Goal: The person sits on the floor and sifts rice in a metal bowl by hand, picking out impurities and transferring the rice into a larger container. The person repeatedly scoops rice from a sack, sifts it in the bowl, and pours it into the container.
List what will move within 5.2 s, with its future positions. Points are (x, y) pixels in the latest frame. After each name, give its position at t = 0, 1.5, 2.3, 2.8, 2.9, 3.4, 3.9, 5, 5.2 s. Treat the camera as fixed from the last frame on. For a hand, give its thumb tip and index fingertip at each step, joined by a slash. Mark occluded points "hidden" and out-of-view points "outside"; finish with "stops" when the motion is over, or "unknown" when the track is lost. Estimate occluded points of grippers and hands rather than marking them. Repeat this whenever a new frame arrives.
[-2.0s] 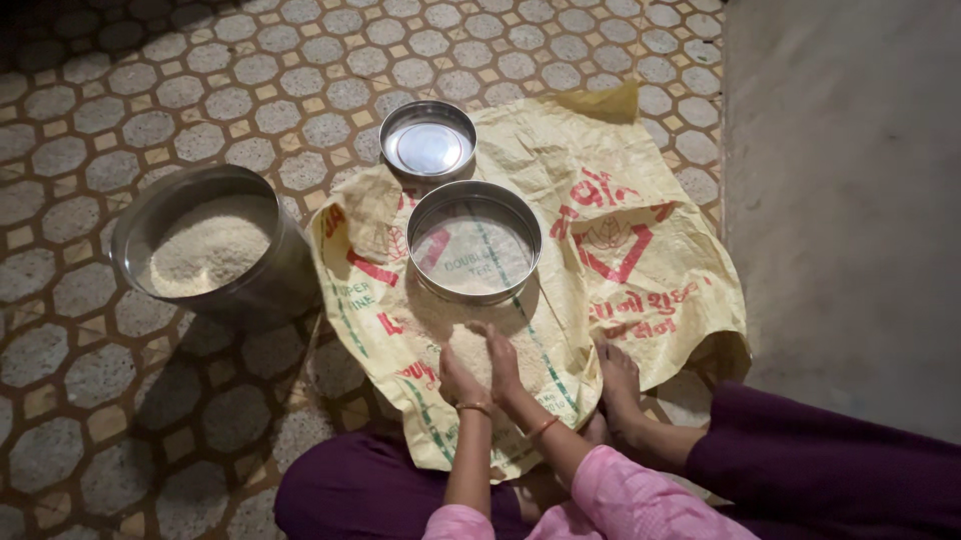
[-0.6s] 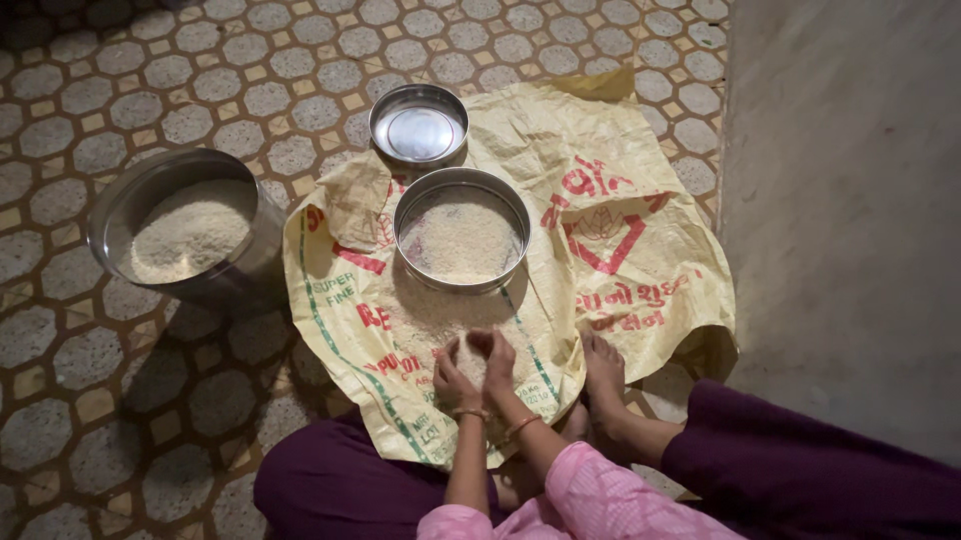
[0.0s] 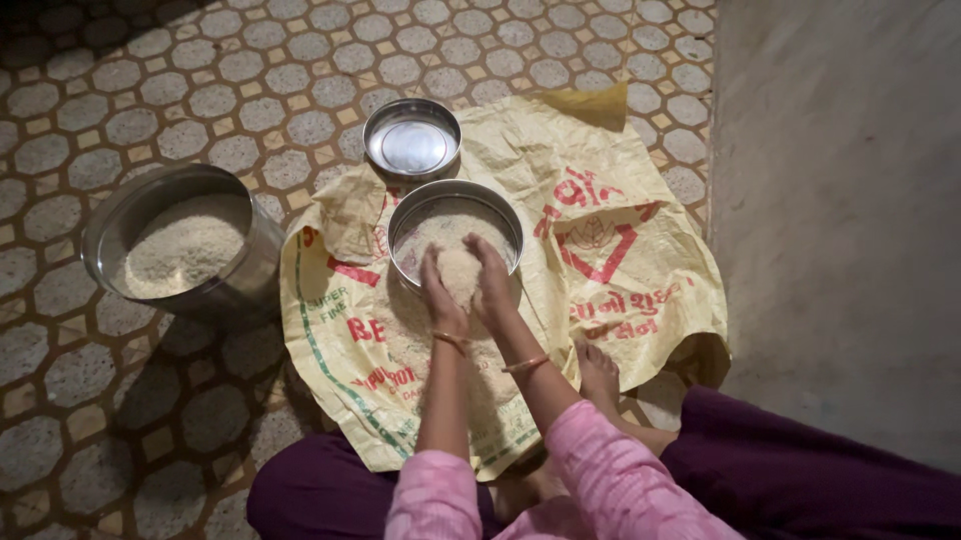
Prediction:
round metal sieve: (455, 237) (453, 301) (491, 309) (470, 301) (475, 301) (485, 303) (490, 302) (474, 300) (409, 309)
portion of white rice: (456, 272) (448, 316) (487, 324) (463, 314) (480, 311) (477, 310) (483, 315) (466, 313) (434, 322)
left hand: (422, 268)/(432, 255) (385, 300)/(397, 291) (432, 301)/(424, 295) (418, 304)/(401, 290) (413, 295)/(403, 290) (423, 302)/(414, 286) (429, 304)/(416, 278) (413, 302)/(398, 279) (356, 308)/(354, 299)
right hand: (486, 250)/(475, 243) (525, 277)/(522, 278) (549, 276)/(541, 277) (538, 270)/(520, 290) (541, 273)/(522, 292) (558, 276)/(529, 289) (570, 277)/(539, 296) (547, 284)/(525, 298) (500, 297)/(496, 298)

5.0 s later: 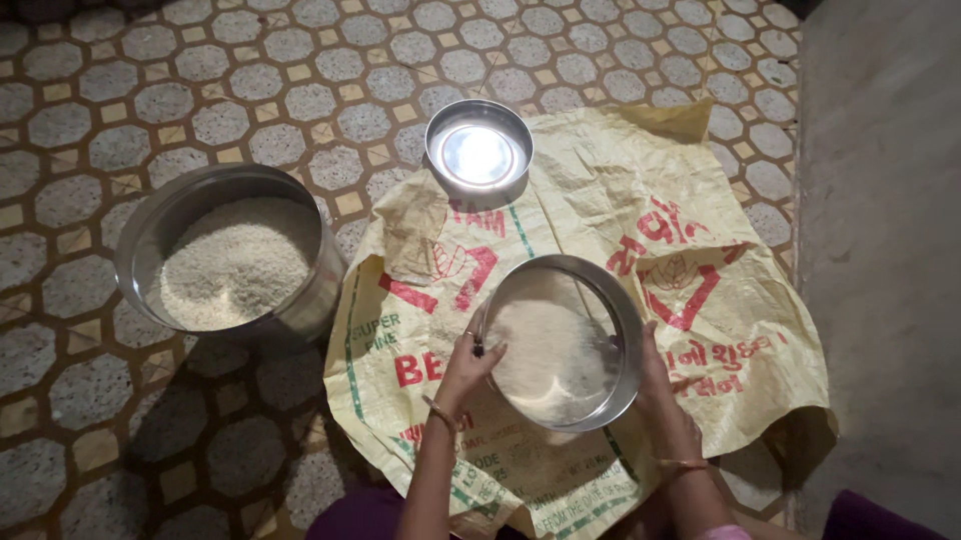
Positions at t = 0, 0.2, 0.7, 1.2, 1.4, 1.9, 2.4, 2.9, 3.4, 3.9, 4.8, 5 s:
round metal sieve: (563, 343) (488, 347) (535, 347) (534, 351) (534, 351) (535, 359) (530, 379) stops
portion of white rice: (547, 353) (509, 359) (528, 356) (528, 361) (527, 362) (525, 368) (521, 386) stops
left hand: (494, 340)/(477, 311) (427, 338)/(422, 326) (479, 339)/(465, 308) (466, 325)/(461, 313) (469, 327)/(459, 316) (464, 331)/(454, 330) (464, 329)/(461, 332) stops
right hand: (637, 327)/(604, 337) (587, 339)/(574, 335) (616, 334)/(608, 332) (606, 341)/(605, 331) (606, 340)/(605, 332) (605, 347)/(609, 334) (597, 342)/(601, 329) (520, 394)/(516, 389) (517, 396)/(517, 390) (527, 377)/(537, 384) (531, 375)/(537, 375) (535, 371)/(536, 368)

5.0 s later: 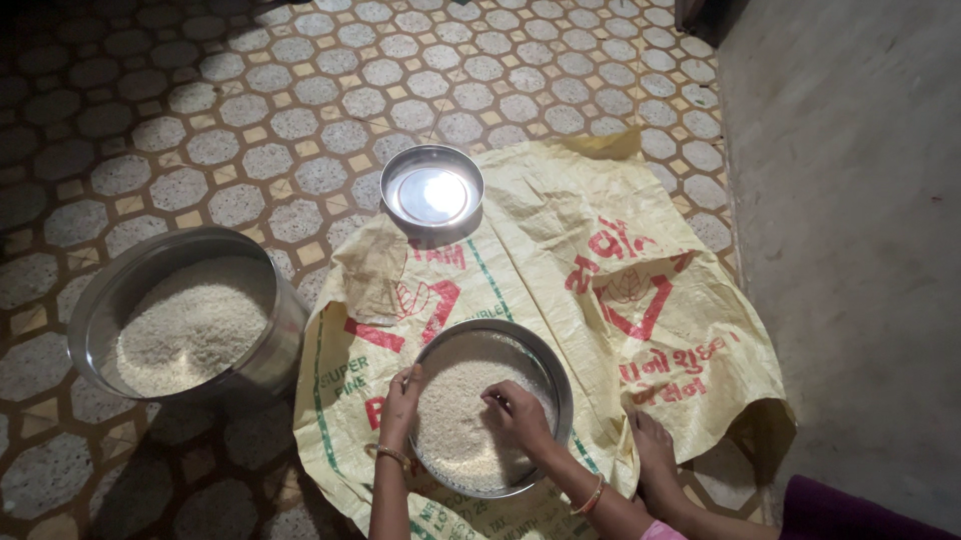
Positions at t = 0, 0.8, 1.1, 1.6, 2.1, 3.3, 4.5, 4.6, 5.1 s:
right hand: (486, 401)/(487, 397) (490, 393)/(481, 384) (504, 380)/(497, 372) (468, 451)/(479, 466) (441, 441)/(432, 448) (423, 398)/(419, 412) (525, 343)/(511, 343) (508, 348)/(493, 349) (517, 359)/(514, 355)

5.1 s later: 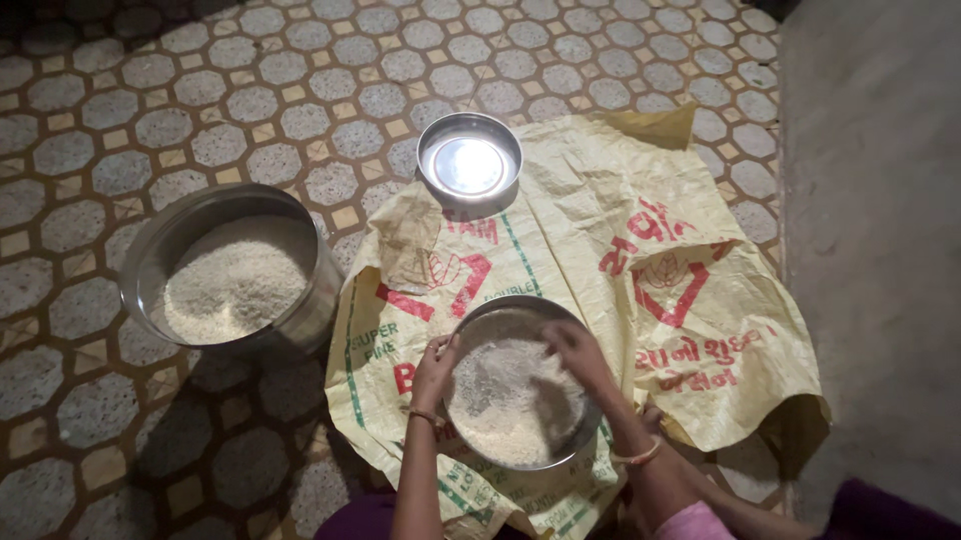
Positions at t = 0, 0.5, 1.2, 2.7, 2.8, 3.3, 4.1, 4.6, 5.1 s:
round metal sieve: (521, 382) (511, 353) (484, 351) (511, 390) stops
portion of white rice: (512, 399) (514, 374) (518, 366) (509, 397) stops
left hand: (455, 340)/(449, 341) (431, 333)/(444, 337) (410, 334)/(414, 329) (446, 337)/(448, 335) stops
right hand: (549, 337)/(545, 332) (584, 331)/(586, 322) (573, 335)/(563, 339) (523, 393)/(535, 391) (504, 401)/(508, 396) (484, 443)/(489, 441) (512, 348)/(520, 326) (498, 383)/(502, 363) (499, 401)/(492, 402)

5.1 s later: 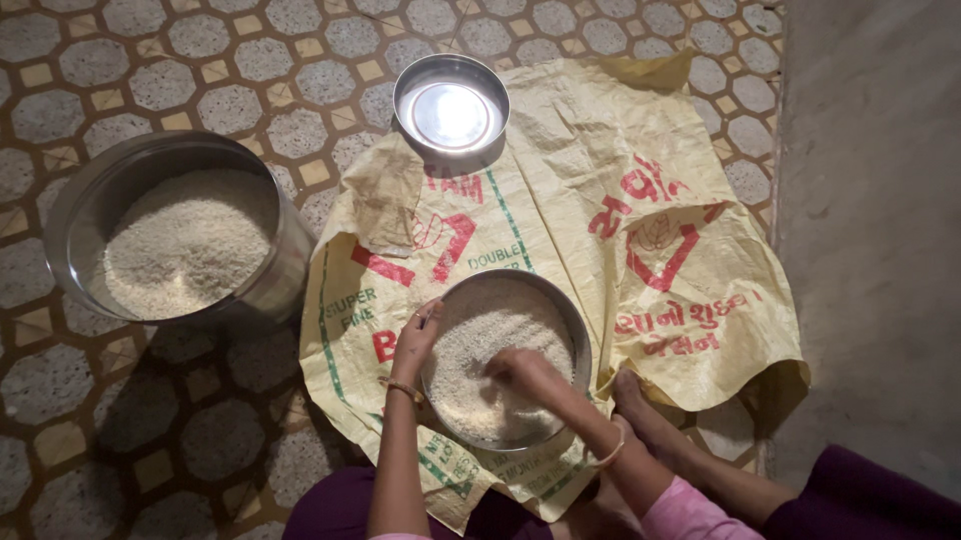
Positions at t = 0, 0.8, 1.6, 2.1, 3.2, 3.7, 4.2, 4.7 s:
right hand: (491, 375)/(484, 375) (523, 339)/(513, 329) (473, 425)/(461, 374) (503, 374)/(485, 345) (476, 365)/(481, 361) (480, 361)/(488, 358) (534, 343)/(535, 334) (725, 275)/(745, 268)

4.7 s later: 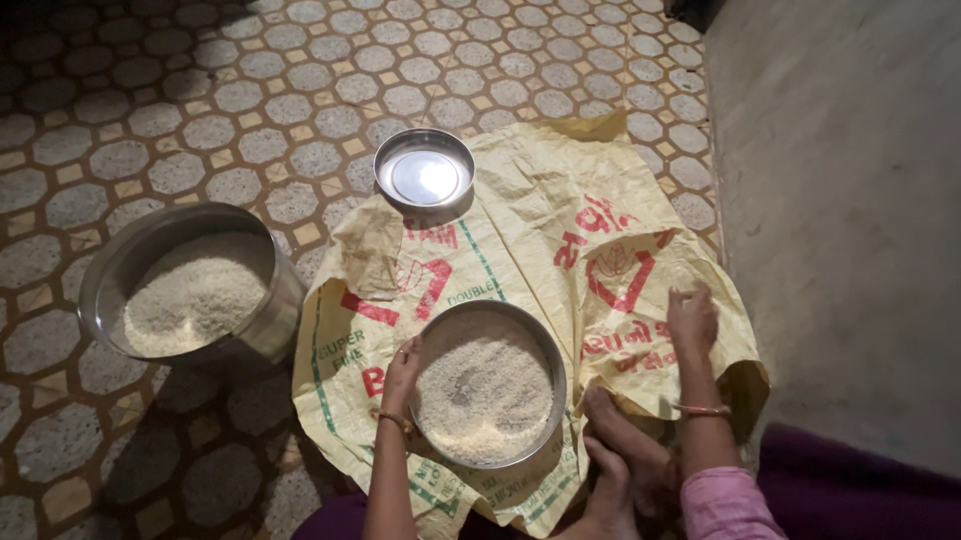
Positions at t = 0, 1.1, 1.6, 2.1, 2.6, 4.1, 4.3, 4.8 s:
round metal sieve: (486, 384) (493, 387) (491, 387) (487, 386) (487, 386) (488, 364) stops
portion of white rice: (482, 396) (480, 398) (488, 398) (484, 396) (484, 397) (478, 373) stops
right hand: (669, 289)/(687, 282) (502, 362)/(508, 335) (611, 245)/(595, 242) (579, 197)/(541, 195) (545, 223)/(507, 237) (513, 332)/(505, 342) (510, 337)/(504, 343) (507, 346)/(500, 351)

